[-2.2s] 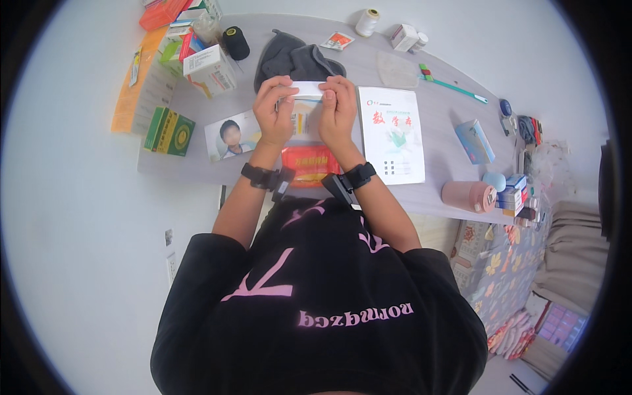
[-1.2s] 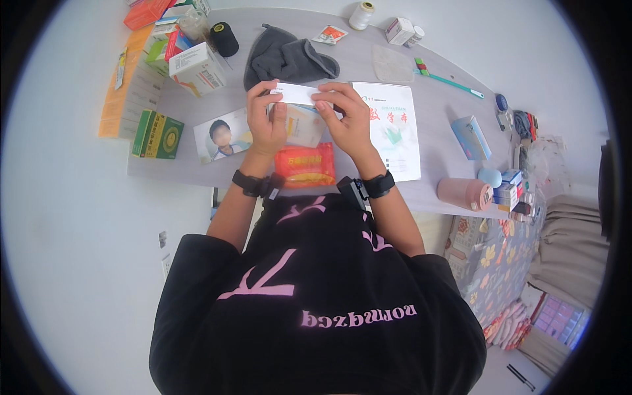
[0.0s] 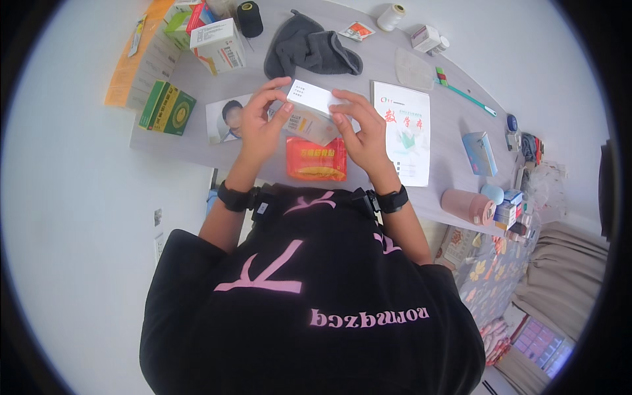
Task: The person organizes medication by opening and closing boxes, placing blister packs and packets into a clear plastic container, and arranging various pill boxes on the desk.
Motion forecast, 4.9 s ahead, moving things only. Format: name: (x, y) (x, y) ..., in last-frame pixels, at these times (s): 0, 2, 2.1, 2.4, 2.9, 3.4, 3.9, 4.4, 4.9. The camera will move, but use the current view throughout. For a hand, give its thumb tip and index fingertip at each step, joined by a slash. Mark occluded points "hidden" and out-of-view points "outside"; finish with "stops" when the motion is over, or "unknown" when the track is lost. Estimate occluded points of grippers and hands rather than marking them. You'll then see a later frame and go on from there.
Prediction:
left hand: (290, 105)/(287, 98) (310, 125)/(306, 110) (311, 126)/(308, 110) (311, 126)/(314, 110) (313, 128)/(315, 106) (303, 124)/(314, 101) (307, 91)/(311, 77) (313, 92)/(324, 82) (311, 88)/(322, 83)

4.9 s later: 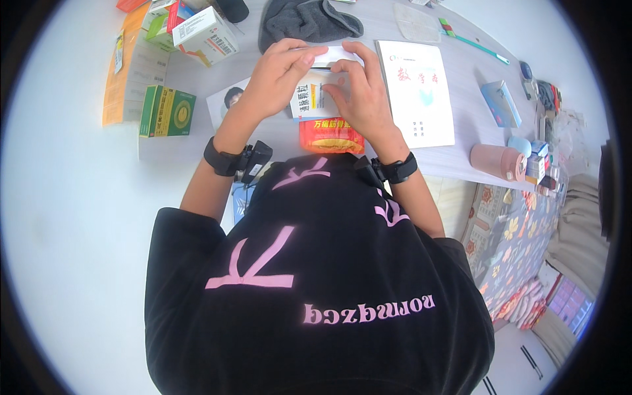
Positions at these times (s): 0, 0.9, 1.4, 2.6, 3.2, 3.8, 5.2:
white and blue granule medicine box: (319, 84) (319, 81) (322, 86) (190, 136) (187, 107) (178, 108) (166, 101)
white medicine box with orange stripe: (205, 36) (205, 36) (205, 36) (205, 36) (203, 39) (208, 34) (177, 110)
left hand: (310, 57)/(321, 51) (300, 81)/(318, 57) (313, 89)/(322, 75) (203, 155)/(176, 147) (198, 126)/(167, 114) (189, 127)/(162, 110) (202, 129)/(149, 130)
right hand: (332, 89)/(337, 72) (329, 83)/(339, 66) (336, 90)/(347, 75) (338, 75)/(342, 72) (220, 54)/(223, 16) (225, 43)/(237, 20) (201, 120)/(177, 87)

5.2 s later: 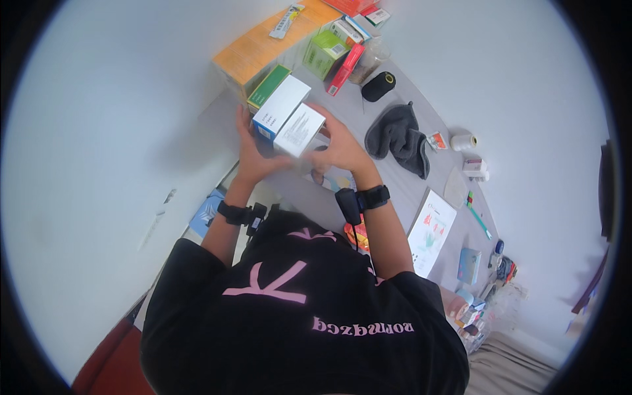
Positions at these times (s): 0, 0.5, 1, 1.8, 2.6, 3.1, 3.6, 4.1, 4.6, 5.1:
white and blue granule medicine box: (280, 106) (288, 104) (311, 164) (336, 192) (280, 116) (268, 122) (269, 132) (279, 130) stops
white medicine box with orange stripe: (300, 132) (335, 136) (420, 140) (399, 163) (332, 115) (316, 112) stops
green and yellow medicine box: (268, 86) (268, 86) (355, 125) (366, 130) stops
left hand: (292, 159)/(238, 107) (281, 136)/(258, 99) (295, 146)/(317, 113) (302, 201)/(333, 161) (300, 160)/(260, 103) (288, 156)/(271, 120) (288, 159)/(272, 124) (289, 156)/(270, 121) stops
right hand: (305, 156)/(305, 108) (346, 149)/(357, 113) (427, 149)/(444, 139) (403, 164)/(415, 162) (318, 137)/(342, 121) (348, 130)/(353, 119) (416, 66)/(422, 59) (368, 36)/(372, 34) (377, 26)/(379, 26) (370, 39)/(371, 35)

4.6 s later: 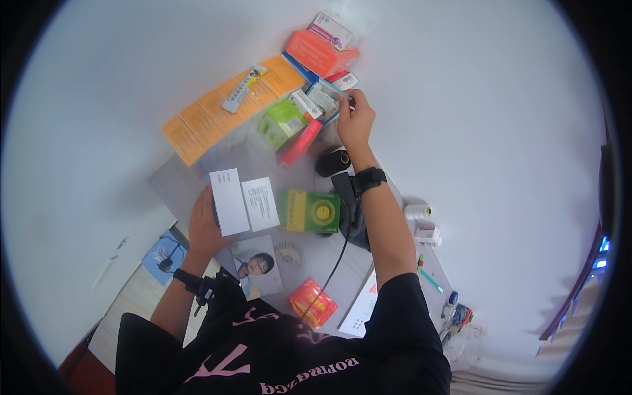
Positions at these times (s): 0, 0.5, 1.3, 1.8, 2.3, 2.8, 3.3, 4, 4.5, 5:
light blue tablet box with herb picture: (322, 94) (326, 100) (412, 131) (332, 276) (332, 293) (330, 294) (308, 292) (293, 313) (288, 317) (277, 298)
left hand: (235, 224)/(214, 186) (233, 225)/(216, 189) (239, 229)/(210, 189) (313, 277)/(320, 226) (326, 270)/(332, 231) (323, 269)/(328, 237) (304, 261)/(304, 252) (279, 274)/(287, 269) (276, 275)/(282, 277) (261, 265)/(258, 263)
right hand: (341, 96)/(343, 95) (331, 109)/(334, 105) (461, 145)/(461, 141) (358, 251)/(361, 244) (362, 276)/(371, 271) (357, 274)/(362, 269) (320, 278)/(328, 273) (315, 279)/(311, 275) (314, 286)/(307, 283) (308, 307)/(314, 265)

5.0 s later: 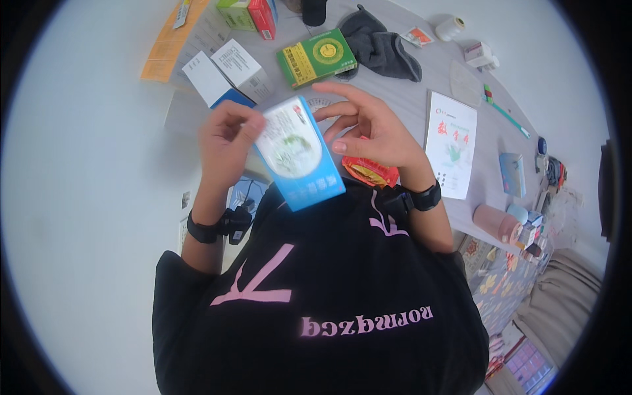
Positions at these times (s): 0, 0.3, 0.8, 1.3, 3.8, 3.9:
light blue tablet box with herb picture: (297, 153) (277, 128) (278, 116) (242, 126) (332, 178) (333, 177)
left hand: (258, 120)/(255, 119) (215, 106)/(217, 113) (218, 107)/(222, 103) (201, 125)/(185, 106) (310, 205)/(304, 188) (310, 204)/(303, 189)
right hand: (333, 147)/(318, 93) (333, 184)/(314, 107) (326, 159)/(328, 98) (319, 141)/(325, 86) (329, 179)/(327, 151) (330, 178)/(329, 153)

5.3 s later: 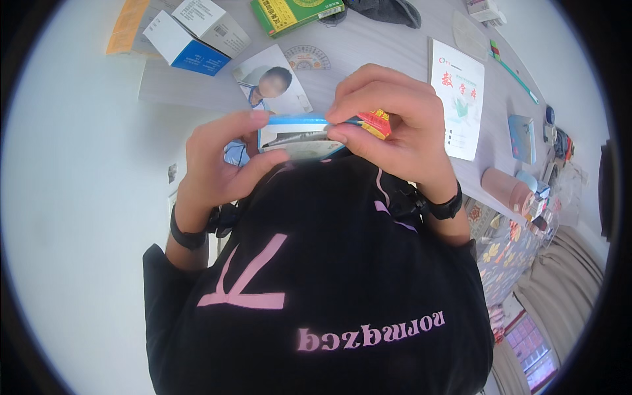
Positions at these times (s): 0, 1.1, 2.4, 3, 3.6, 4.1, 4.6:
light blue tablet box with herb picture: (300, 137) (294, 124) (284, 135) (278, 116) (132, 84) (188, 74) (236, 15)
left hand: (282, 157)/(260, 118) (274, 112)/(261, 80) (260, 117)/(258, 104) (255, 113)/(249, 104) (83, 109)/(80, 112) (144, 96)/(136, 97) (219, 23)/(207, 25)
right hand: (335, 133)/(336, 116) (314, 97)/(312, 88) (312, 115)/(292, 99) (315, 118)/(298, 75) (336, 82)/(331, 55) (330, 20)/(345, 12) (309, 4)/(331, 2)

